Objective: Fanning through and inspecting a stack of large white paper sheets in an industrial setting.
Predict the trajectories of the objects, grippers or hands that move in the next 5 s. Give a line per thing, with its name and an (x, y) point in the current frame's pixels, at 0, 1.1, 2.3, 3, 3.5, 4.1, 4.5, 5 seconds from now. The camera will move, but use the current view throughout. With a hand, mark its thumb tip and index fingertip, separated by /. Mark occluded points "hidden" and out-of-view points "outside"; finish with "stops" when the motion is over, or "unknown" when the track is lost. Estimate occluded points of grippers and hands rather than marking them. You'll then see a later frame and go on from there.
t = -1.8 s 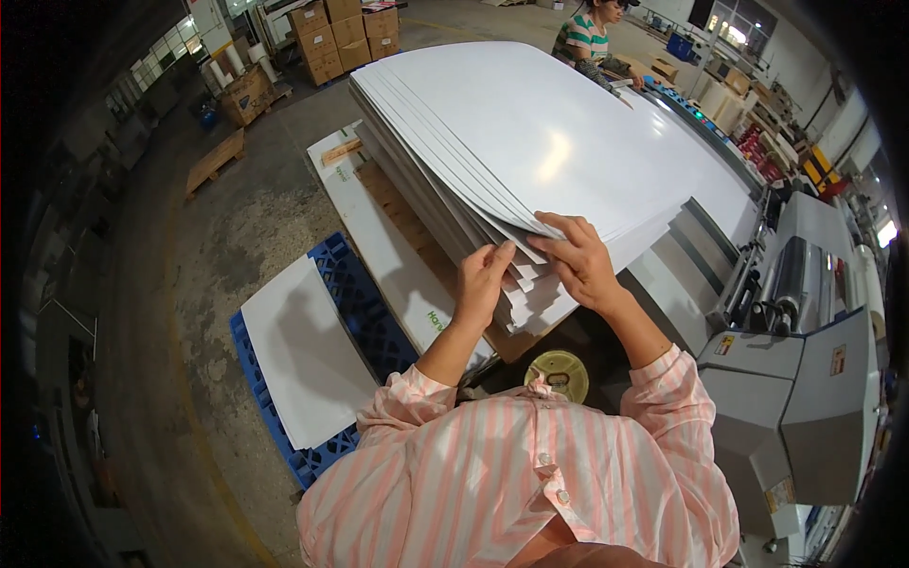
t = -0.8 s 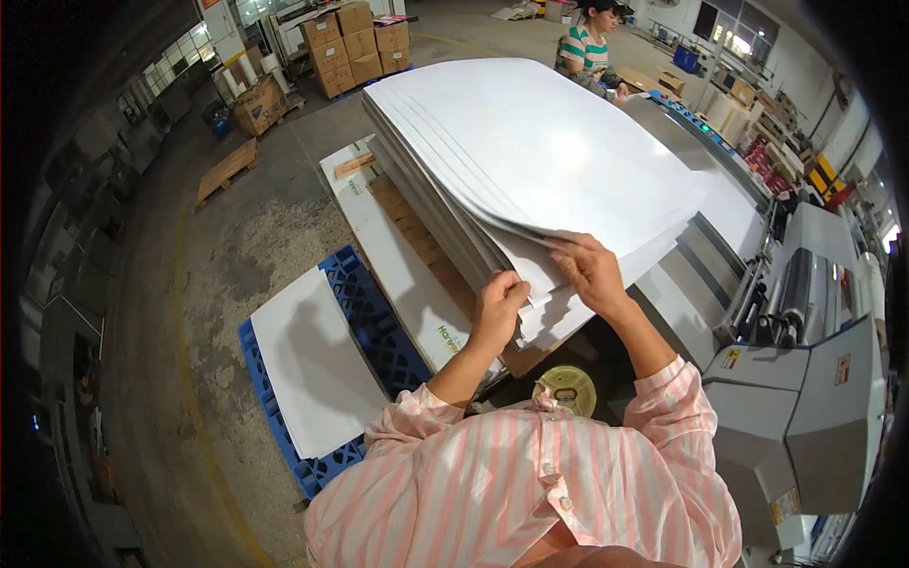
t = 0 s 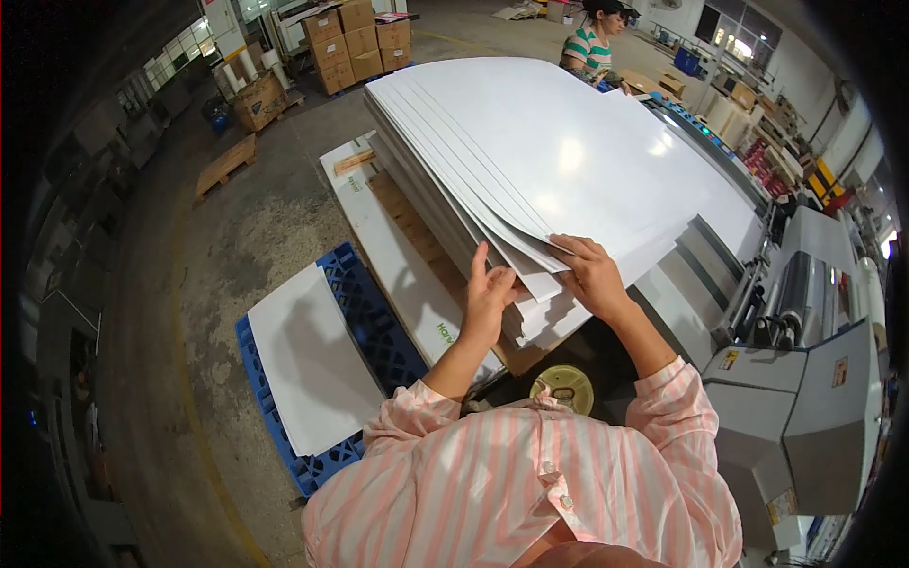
stack of large white paper sheets: (533, 156) (543, 155) (546, 149) (546, 160) (555, 147) (547, 160) stops
left hand: (511, 271)/(487, 246) (513, 263)/(502, 247) (516, 279)/(521, 263) (518, 265)/(481, 240) (513, 271)/(485, 247) (519, 274)/(523, 281) (511, 272)/(514, 252) (513, 265)/(510, 259)
right hand: (564, 270)/(553, 249) (564, 255)/(565, 243) (581, 233)/(577, 228) (558, 284)/(547, 262) (580, 229)/(577, 226) (569, 271)/(548, 253) (558, 278)/(551, 256) (562, 269)/(552, 247)

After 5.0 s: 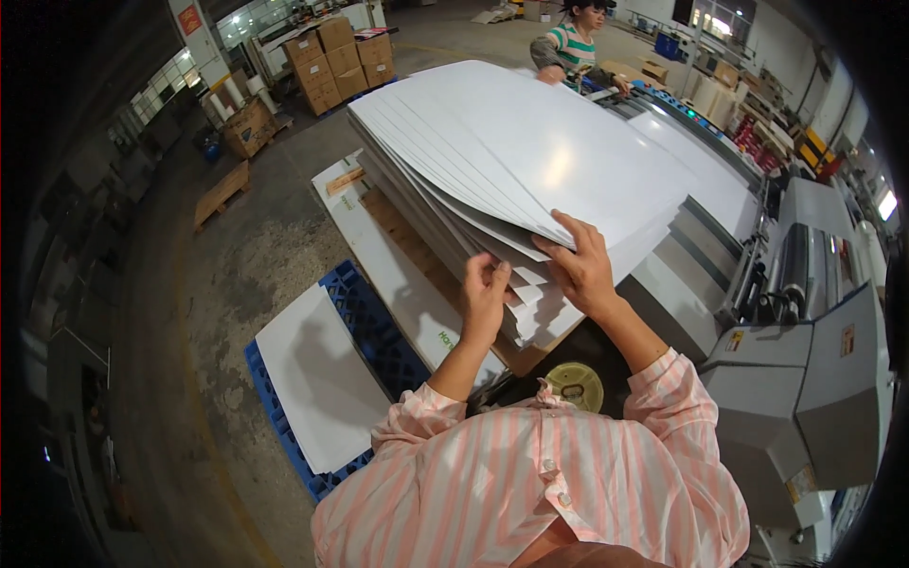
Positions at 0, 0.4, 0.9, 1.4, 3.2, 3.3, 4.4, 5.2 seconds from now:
stack of large white paper sheets: (520, 156) (520, 139) (517, 157) (570, 152) (805, 228) stops
left hand: (505, 266)/(503, 260) (516, 278)/(523, 287) (520, 283)/(520, 290) (500, 275)/(510, 276) unknown
right hand: (553, 266)/(540, 244) (579, 193)/(568, 204) (543, 278)/(542, 255) (539, 243)/(538, 237) unknown

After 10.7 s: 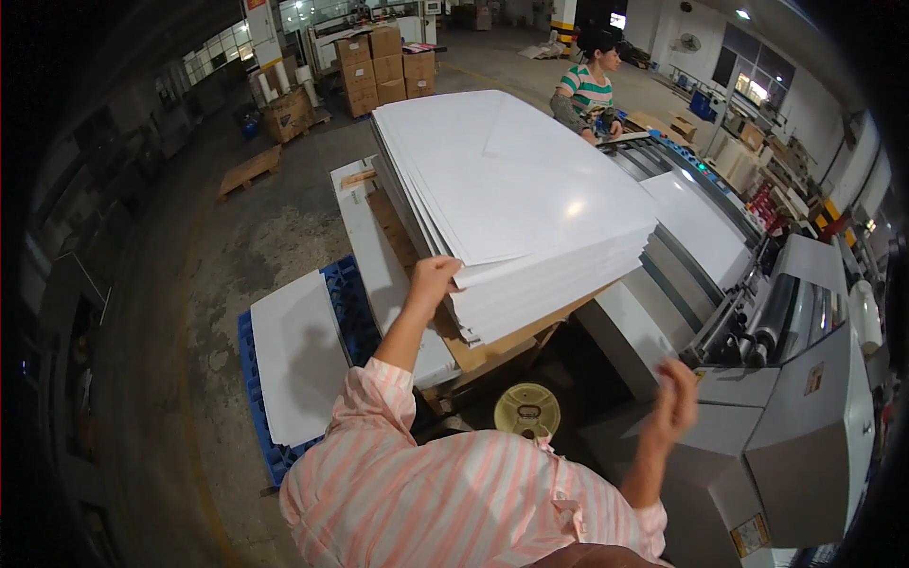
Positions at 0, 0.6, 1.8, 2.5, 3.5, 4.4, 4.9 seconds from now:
stack of large white paper sheets: (511, 177) (485, 176) (486, 173) (489, 162) (488, 176) (504, 169) (494, 177)
left hand: (458, 262)/(461, 267) (471, 274)/(477, 277) (464, 266)/(463, 254) (474, 278)/(476, 286) (457, 263)/(456, 253) (459, 260)/(455, 253) (466, 269)/(472, 278)
right hand: (666, 380)/(667, 367) (493, 263)/(493, 255) (493, 252)/(497, 244) (497, 239)/(494, 227) (498, 267)/(475, 241) (531, 205)/(523, 212) (486, 268)/(491, 250)

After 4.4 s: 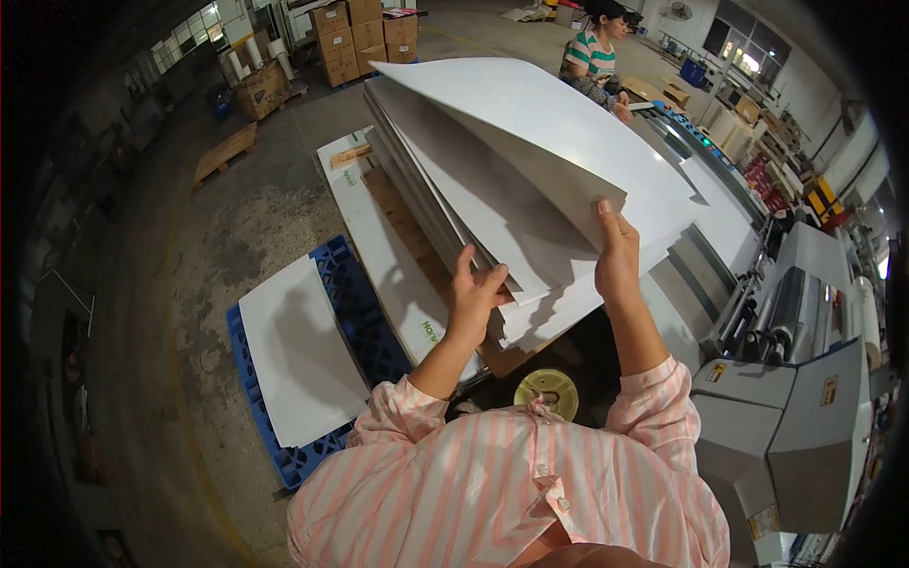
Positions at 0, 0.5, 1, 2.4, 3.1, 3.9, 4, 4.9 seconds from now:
stack of large white paper sheets: (537, 153) (526, 163) (534, 155) (533, 152) (523, 166) (524, 158) (529, 153) (538, 144)
left hand: (502, 268)/(492, 256) (510, 278)/(515, 287) (494, 275)/(473, 247) (505, 275)/(494, 252) (504, 267)/(498, 255) (509, 265)/(511, 268) (511, 271)/(517, 281) (521, 288)/(511, 257)
right hand: (591, 209)/(576, 214) (537, 280)/(538, 256) (557, 248)/(550, 231) (551, 256)/(552, 248) (548, 291)/(533, 270) (550, 253)/(548, 236) (575, 224)/(564, 229) (571, 235)/(569, 238)

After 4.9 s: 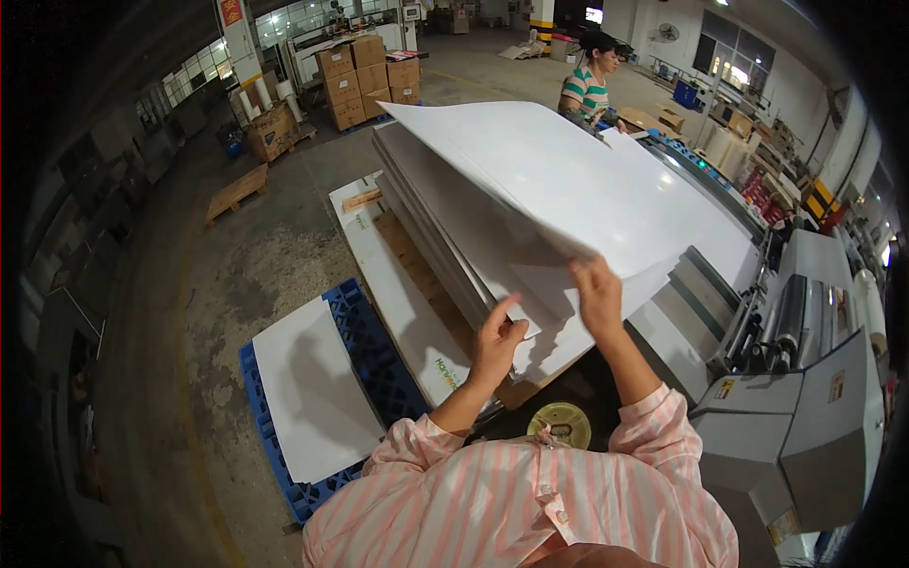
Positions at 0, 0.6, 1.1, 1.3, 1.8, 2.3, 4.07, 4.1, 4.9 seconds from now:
stack of large white paper sheets: (537, 185) (525, 200) (527, 203) (528, 198) (539, 187) (531, 199) (522, 197) (524, 193) (525, 202)
left hand: (527, 321)/(517, 292) (508, 311)/(501, 292) (511, 306)/(502, 293) (508, 306)/(497, 292) (518, 317)/(522, 328) (515, 310)/(521, 296) (516, 309)/(515, 305) (516, 312)/(520, 311) (514, 316)/(517, 295)
right hand: (571, 268)/(570, 271) (554, 318)/(533, 303) (549, 318)/(546, 302) (553, 306)/(551, 292) (594, 244)/(583, 249) (546, 299)/(550, 289) (580, 259)/(573, 260) (593, 243)/(581, 248) (548, 308)/(550, 293)

